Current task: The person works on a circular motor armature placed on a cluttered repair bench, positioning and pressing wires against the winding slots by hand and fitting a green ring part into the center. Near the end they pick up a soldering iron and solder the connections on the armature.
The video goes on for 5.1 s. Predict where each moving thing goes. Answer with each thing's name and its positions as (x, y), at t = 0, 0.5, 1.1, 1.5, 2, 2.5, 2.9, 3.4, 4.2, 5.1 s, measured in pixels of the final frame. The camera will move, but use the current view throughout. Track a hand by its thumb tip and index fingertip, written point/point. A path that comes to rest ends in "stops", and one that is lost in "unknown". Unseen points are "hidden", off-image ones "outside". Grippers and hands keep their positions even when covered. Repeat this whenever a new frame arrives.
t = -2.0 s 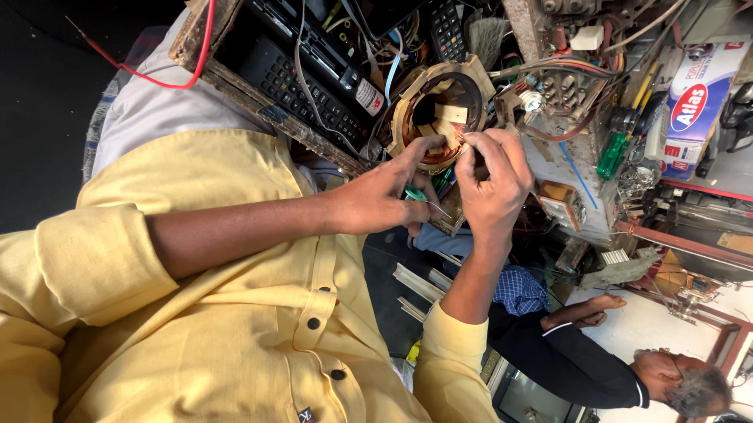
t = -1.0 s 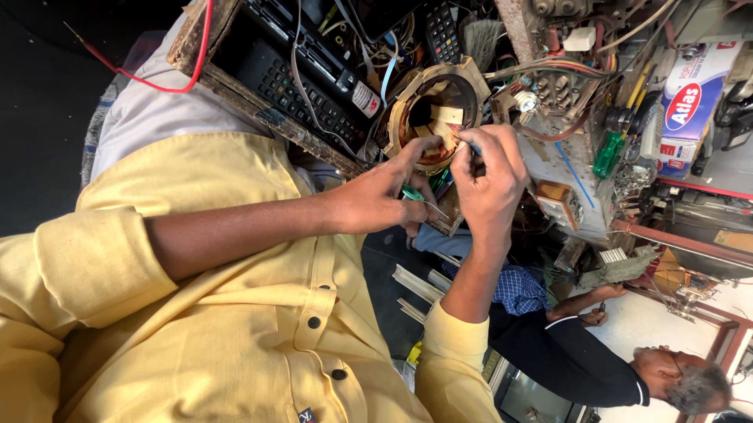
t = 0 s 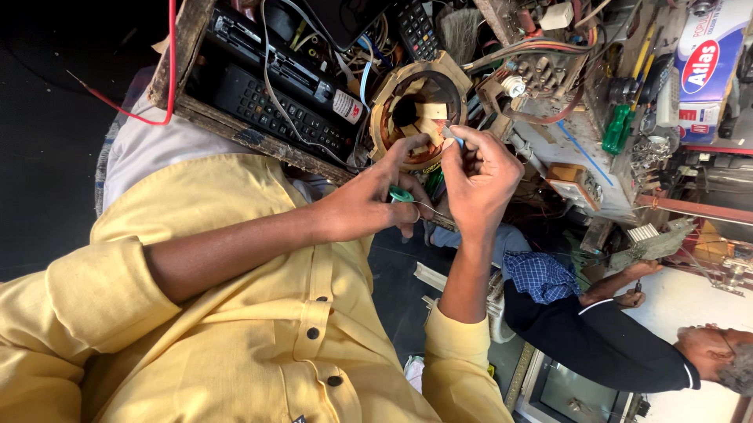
green solder wire spool: (401, 195) (400, 195) (400, 194) (401, 194) (401, 191) (404, 122) hidden hidden hidden (404, 173)
small blue-handled blade: (454, 137) (455, 139) (463, 154) (460, 154) (468, 154) (472, 153) (455, 156) (450, 160) (450, 157) (462, 165)
circular copper-wound armature: (420, 112) (419, 112) (419, 113) (419, 112) (420, 112) (425, 119) (418, 122) (418, 131) (406, 133) (413, 127)
left hand: (417, 215)/(432, 137) (417, 213)/(431, 137) (414, 214)/(426, 139) (414, 216)/(428, 140) (418, 210)/(427, 128) (439, 135)/(404, 135) (439, 121)/(438, 124) (455, 135)/(455, 133) (440, 138)/(439, 137) (426, 177)/(447, 142)
right hand: (449, 143)/(452, 128) (451, 144)/(454, 128) (451, 142)/(453, 125) (450, 142)/(452, 127) (456, 143)/(460, 129) (478, 160)/(485, 152) (462, 159)/(466, 153) (459, 157)/(464, 150) (451, 161)/(453, 157) (458, 166)/(463, 157)

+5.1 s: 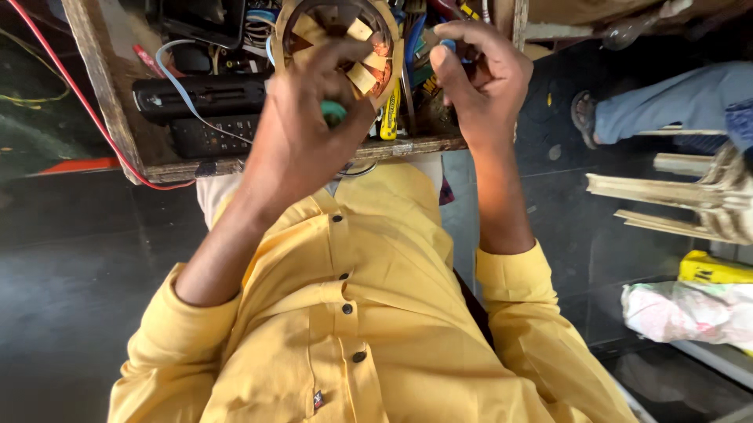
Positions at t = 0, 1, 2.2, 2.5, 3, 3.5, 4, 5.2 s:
green solder wire spool: (333, 112) (355, 104) (295, 177) stops
small blue-handled blade: (445, 46) (391, 45) (388, 51) (383, 49) (384, 51) (384, 53) (384, 39) (394, 47)
left hand: (365, 99)/(364, 42) (388, 113)/(376, 50) (323, 171)/(305, 124) (320, 172)/(302, 123) (317, 172)/(301, 125) (317, 172)/(301, 125) (316, 172)/(300, 125) (312, 172)/(297, 121)
right hand: (437, 52)/(441, 35) (392, 50)/(394, 32) (382, 52)/(375, 34) (381, 56)/(372, 40) (383, 52)/(371, 36) (382, 54)/(370, 38) (388, 48)/(385, 30) (388, 47)/(383, 31)

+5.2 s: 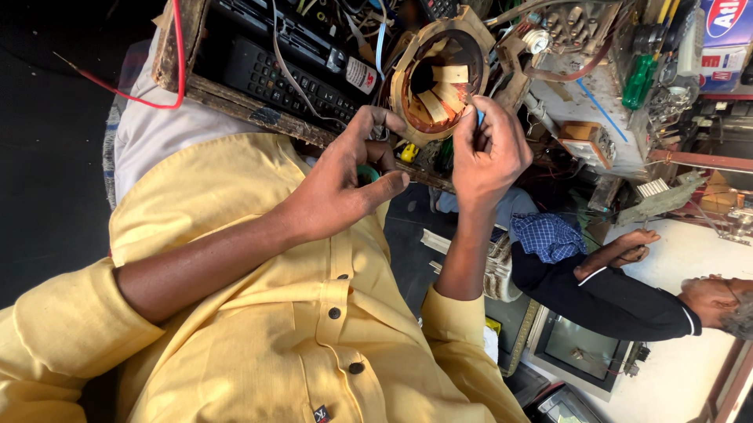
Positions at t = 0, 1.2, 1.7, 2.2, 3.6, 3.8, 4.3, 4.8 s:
green solder wire spool: (367, 174) (377, 184) stops
left hand: (403, 180)/(399, 129) (397, 188)/(403, 83) (397, 191)/(402, 87) stops

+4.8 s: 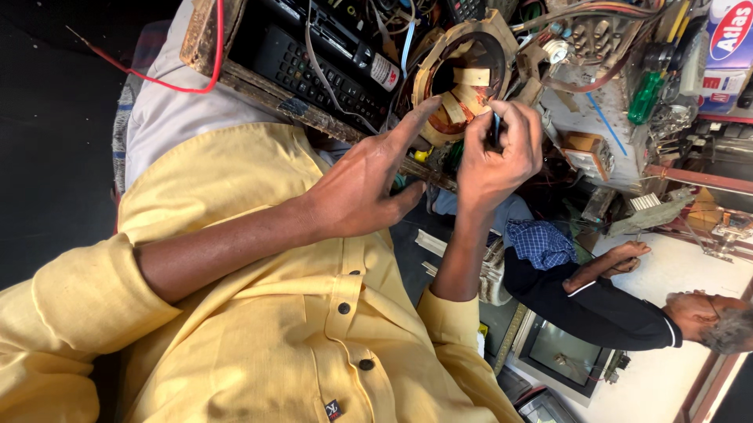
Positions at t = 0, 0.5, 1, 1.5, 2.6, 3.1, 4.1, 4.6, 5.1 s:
green solder wire spool: (400, 181) (400, 182) hidden hidden (398, 167) (416, 135) (468, 134) (446, 119) (460, 102)
small blue-handled blade: (495, 119) (496, 112) (492, 105) (493, 109) (499, 151) hidden hidden hidden hidden
small round flux tin: hidden hidden hidden hidden hidden hidden hidden (677, 61) (656, 84)
left hand: (415, 192)/(430, 89) (415, 193)/(429, 90) (417, 191)/(432, 88) (419, 190)/(433, 87) (438, 182)/(440, 138) (439, 148)/(441, 112) (484, 144)/(491, 123) (465, 126)/(468, 102) (478, 107)/(483, 95)
right hand: (487, 115)/(495, 105) (491, 111)/(494, 103) (493, 107)/(495, 104) (490, 111)/(494, 106) (515, 141)/(528, 132) (487, 144)/(492, 136) (499, 141)/(514, 134) (651, 68)/(696, 55) unknown

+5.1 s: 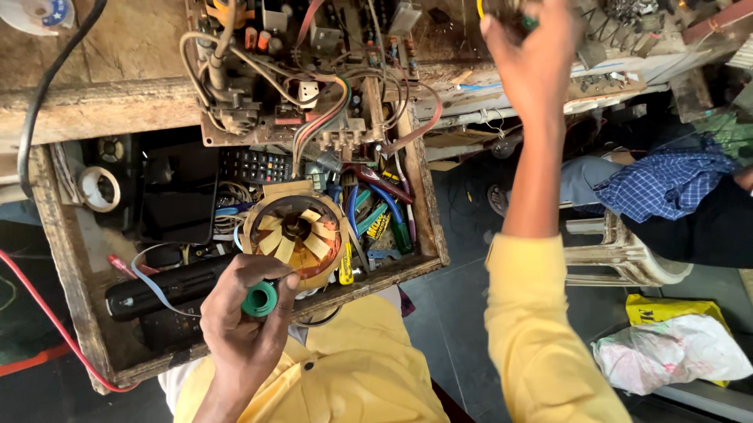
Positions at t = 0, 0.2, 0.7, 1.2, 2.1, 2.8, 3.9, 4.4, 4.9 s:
green solder wire spool: (259, 300) (268, 301) (285, 313) (274, 306) (276, 301) (279, 305) (307, 293) (306, 291) (303, 288)
small round flux tin: (478, 81) (468, 106) (350, 276) (337, 280) (337, 283) (339, 281) (393, 216) stops
left hand: (292, 276)/(281, 272) (302, 279)/(285, 274) (317, 288)/(304, 294) (303, 282)/(294, 288) (306, 282)/(306, 286) (312, 287)/(312, 285) (318, 277)/(321, 273) (320, 272)/(320, 272) (314, 268)/(315, 266)

